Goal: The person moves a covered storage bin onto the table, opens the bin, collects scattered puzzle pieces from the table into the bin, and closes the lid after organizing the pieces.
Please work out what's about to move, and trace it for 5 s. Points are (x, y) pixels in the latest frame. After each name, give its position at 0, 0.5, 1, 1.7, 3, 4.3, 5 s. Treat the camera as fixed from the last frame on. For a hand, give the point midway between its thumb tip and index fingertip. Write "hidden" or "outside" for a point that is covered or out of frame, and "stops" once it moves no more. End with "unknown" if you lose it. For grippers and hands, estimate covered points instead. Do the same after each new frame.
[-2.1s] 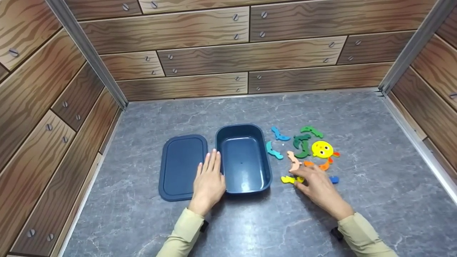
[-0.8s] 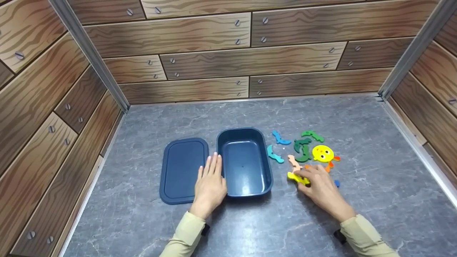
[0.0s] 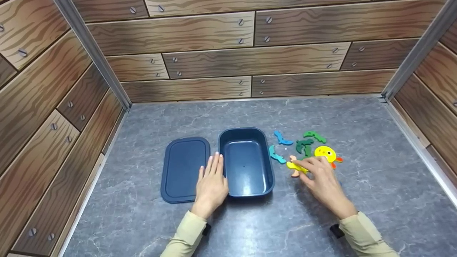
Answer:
yellow curved puzzle piece: (297, 168) (291, 165) (282, 161) (266, 156) (242, 158) (241, 168) (241, 168)
right hand: (300, 170) (294, 168) (287, 164) (272, 159) (249, 160) (269, 147) (280, 146)

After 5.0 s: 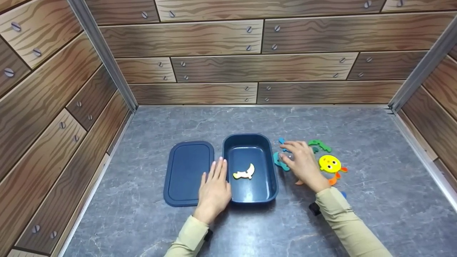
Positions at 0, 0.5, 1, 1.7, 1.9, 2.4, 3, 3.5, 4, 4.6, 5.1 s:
turquoise curved puzzle piece: (279, 163) (279, 163) (278, 162) (278, 162) (279, 161) (279, 159) (281, 155) (278, 152) (272, 149) (261, 151) (250, 154)
right hand: (284, 154) (281, 162) (280, 164) (282, 163) (284, 162) (284, 161) (286, 159) (285, 156) (279, 153) (269, 155) (258, 158)

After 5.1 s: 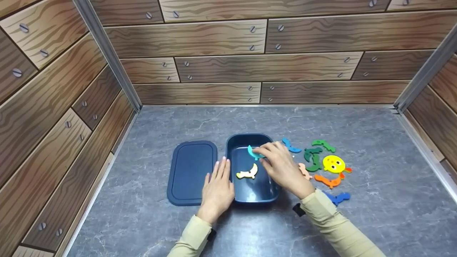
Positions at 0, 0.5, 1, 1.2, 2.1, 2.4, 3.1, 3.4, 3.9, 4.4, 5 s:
turquoise curved puzzle piece: (253, 154) (247, 177) stops
right hand: (261, 158) (257, 161) (268, 156) (277, 151) (291, 146) stops

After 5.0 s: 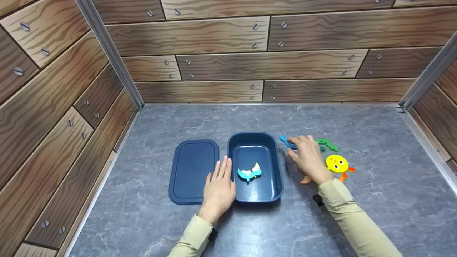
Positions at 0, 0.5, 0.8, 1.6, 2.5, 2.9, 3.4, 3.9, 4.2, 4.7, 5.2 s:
sky blue curved puzzle piece: (288, 143) (285, 142) (281, 142) (267, 144) (252, 152) (248, 155) (247, 163) stops
right hand: (292, 147) (290, 147) (286, 148) (274, 151) (259, 159) (255, 162) (258, 160) (269, 159) (277, 157) (295, 156) (312, 153)

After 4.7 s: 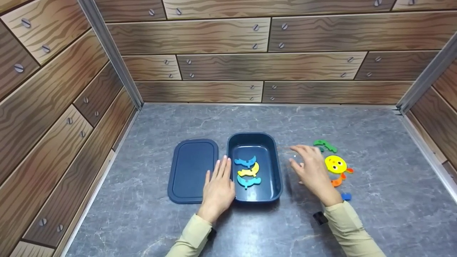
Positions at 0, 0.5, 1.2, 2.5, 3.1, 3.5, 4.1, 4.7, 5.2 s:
bright green curved puzzle piece: (326, 144) (326, 144) (326, 144) (326, 144) (323, 143) (323, 143) (322, 143) (314, 144) (306, 143)
right hand: (294, 156) (311, 153) (320, 151) (325, 147) (325, 146) (327, 147) (325, 148) (318, 149) (309, 147)

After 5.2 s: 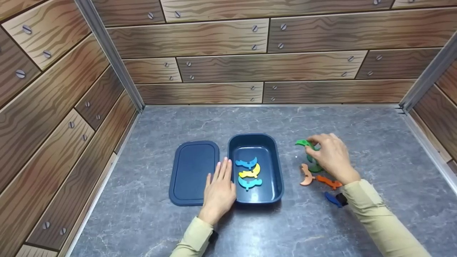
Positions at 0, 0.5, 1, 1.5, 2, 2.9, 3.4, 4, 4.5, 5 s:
bright green curved puzzle piece: (306, 143) (298, 142) (289, 141) (280, 141) (269, 146) (263, 176) stops
right hand: (310, 148) (304, 147) (296, 146) (287, 146) (275, 150) (268, 152) (279, 152) (297, 152) (307, 152) (314, 153)

